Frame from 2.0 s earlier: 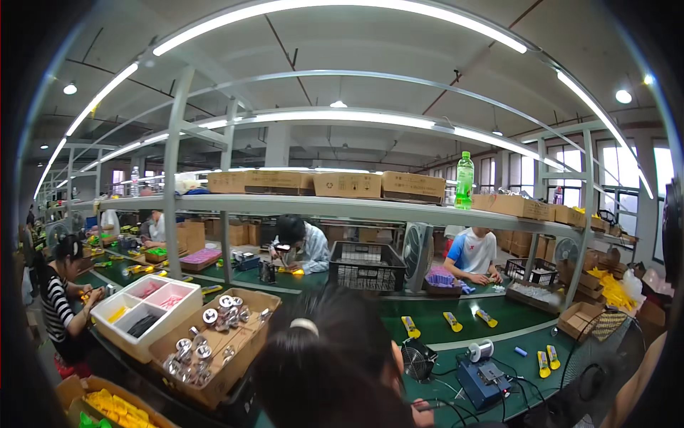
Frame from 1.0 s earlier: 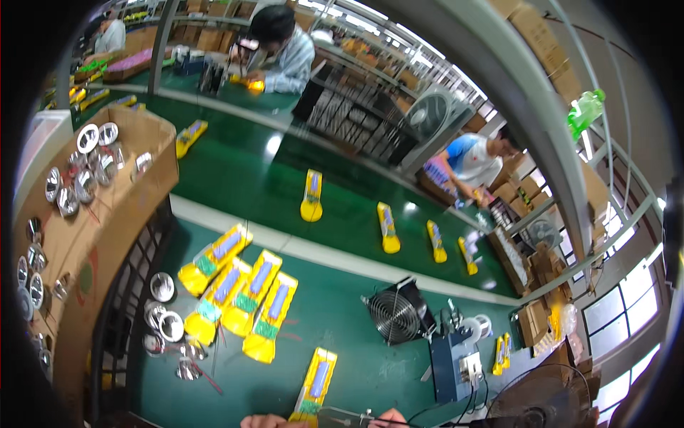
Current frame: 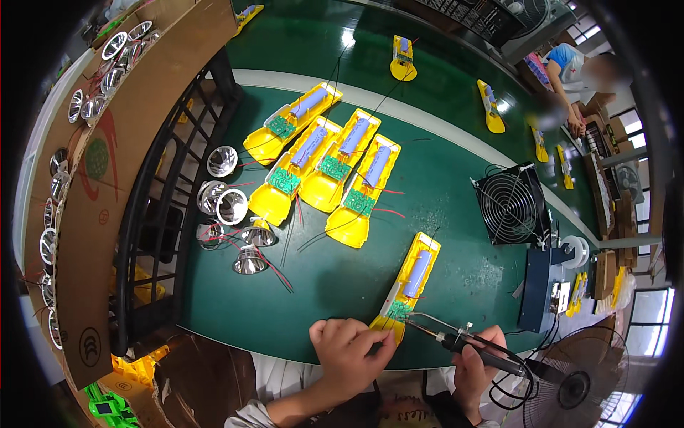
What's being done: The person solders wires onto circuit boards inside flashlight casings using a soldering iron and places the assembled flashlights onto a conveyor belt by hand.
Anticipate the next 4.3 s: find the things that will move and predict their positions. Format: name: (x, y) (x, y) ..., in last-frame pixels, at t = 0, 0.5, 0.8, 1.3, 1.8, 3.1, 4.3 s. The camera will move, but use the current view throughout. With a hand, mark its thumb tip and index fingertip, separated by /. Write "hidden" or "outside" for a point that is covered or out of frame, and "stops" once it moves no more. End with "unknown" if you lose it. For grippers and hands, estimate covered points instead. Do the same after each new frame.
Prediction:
yellow flashlight casing with battery: (409, 287) (412, 285) (410, 284) (410, 284) (410, 284) (417, 288) (319, 22)
silver reflector cup with wires: hidden hidden hidden hidden hidden (366, 350) (266, 48)
right hand: (469, 345)/(476, 343) (469, 346)/(477, 345) (465, 348)/(475, 346) (471, 351)/(480, 348) (470, 351)/(480, 349) (487, 344)/(489, 340) (480, 318)/(478, 326)

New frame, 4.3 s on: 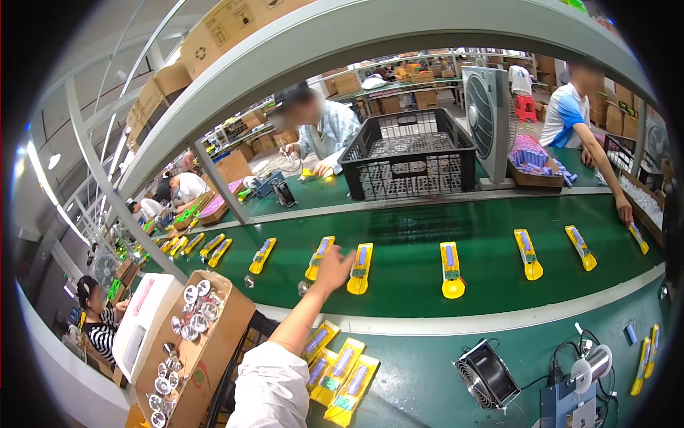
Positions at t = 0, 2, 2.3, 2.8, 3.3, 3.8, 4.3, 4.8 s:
yellow flashlight casing with battery: (320, 258) (283, 288) stops
left hand: (356, 254)/(339, 248) outside outside outside outside outside outside outside

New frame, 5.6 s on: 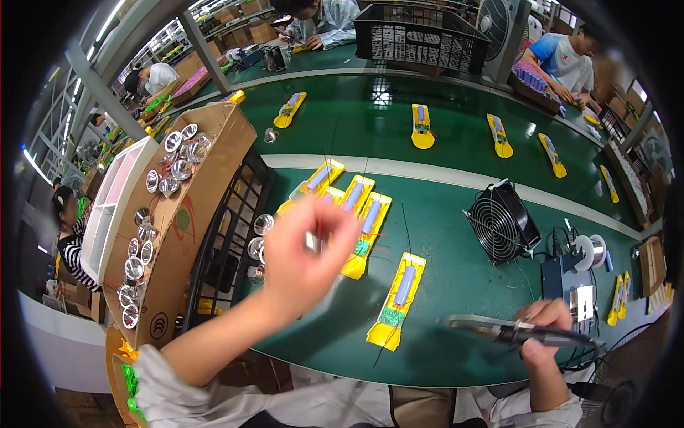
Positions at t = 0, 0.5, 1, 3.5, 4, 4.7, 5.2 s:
soldering iron with solder feed tube: (524, 334) (476, 346) (470, 349) (466, 346) stops
left hand: (344, 231)/(334, 232) (377, 337)/(369, 339) (386, 345)/(376, 344) (381, 342)/(374, 342) stops
right hand: (526, 343)/(535, 321) (480, 340)/(484, 338) (467, 340)/(478, 338) (461, 343)/(475, 337) stops

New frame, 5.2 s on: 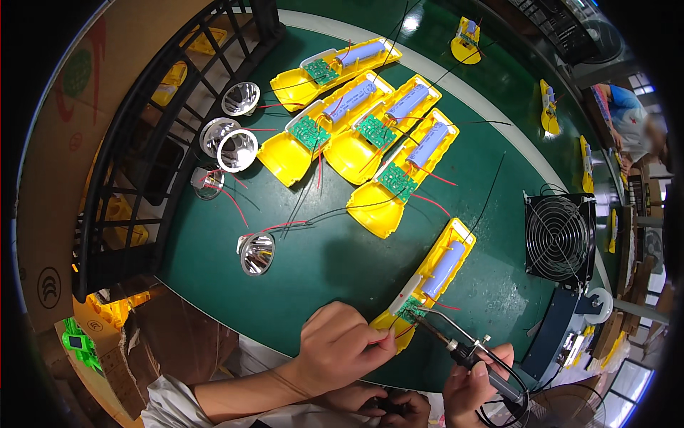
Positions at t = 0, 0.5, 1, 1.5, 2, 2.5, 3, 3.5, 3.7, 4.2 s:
soldering iron with solder feed tube: (479, 365) (476, 367) (479, 374) (489, 378) (491, 378) (482, 373) stops
silver reflector cup with wires: hidden hidden hidden (354, 344) (363, 345) (371, 346) stops
left hand: (383, 330)/(375, 336) (383, 330)/(376, 334) (381, 330)/(376, 333) (363, 352)/(371, 330) (375, 341)/(378, 340) (387, 335)/(381, 339) stops
right hand: (482, 362)/(484, 356) (480, 363)/(483, 360) (486, 371)/(484, 364) (494, 377)/(492, 369) (494, 377)/(495, 367) (483, 365)/(485, 361) (486, 367)/(487, 359) (486, 373)/(493, 362) stops

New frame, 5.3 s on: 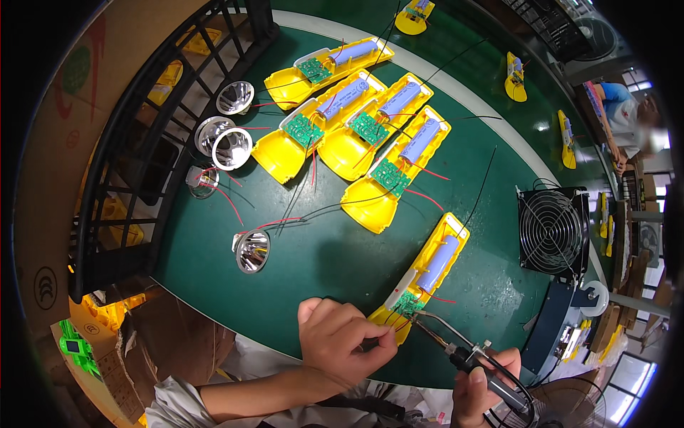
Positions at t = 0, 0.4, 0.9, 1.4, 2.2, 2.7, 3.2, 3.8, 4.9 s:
soldering iron with solder feed tube: (481, 371) (482, 372) (483, 373) (480, 370) (481, 371) (481, 371) (493, 373) (493, 348) hidden
yellow flashlight casing with battery: (424, 277) (424, 277) (424, 277) (424, 277) (424, 277) (424, 277) (424, 277) (409, 269) outside
right hand: (476, 368)/(489, 359) (477, 370)/(491, 360) (478, 372)/(491, 361) (477, 368)/(489, 358) (481, 368)/(487, 360) (480, 366)/(486, 361) (491, 370)/(496, 360) (486, 345)/(487, 345) (397, 310)/(400, 313)

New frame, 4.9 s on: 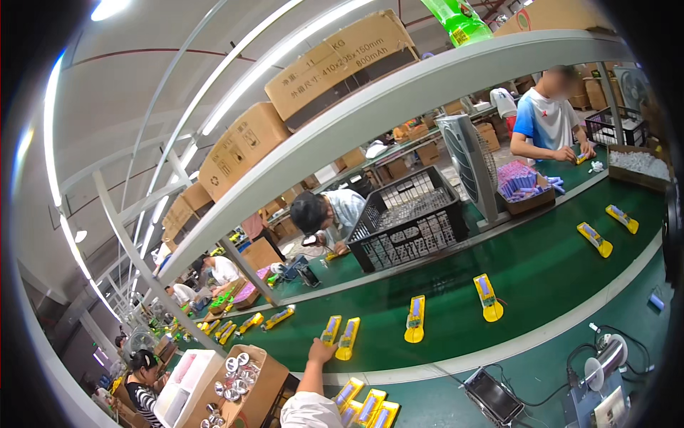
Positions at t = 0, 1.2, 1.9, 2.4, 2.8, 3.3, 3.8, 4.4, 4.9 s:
yellow flashlight casing with battery: (348, 338) outside outside outside outside outside outside outside outside
left hand: (336, 345)/(316, 340) outside outside outside unknown

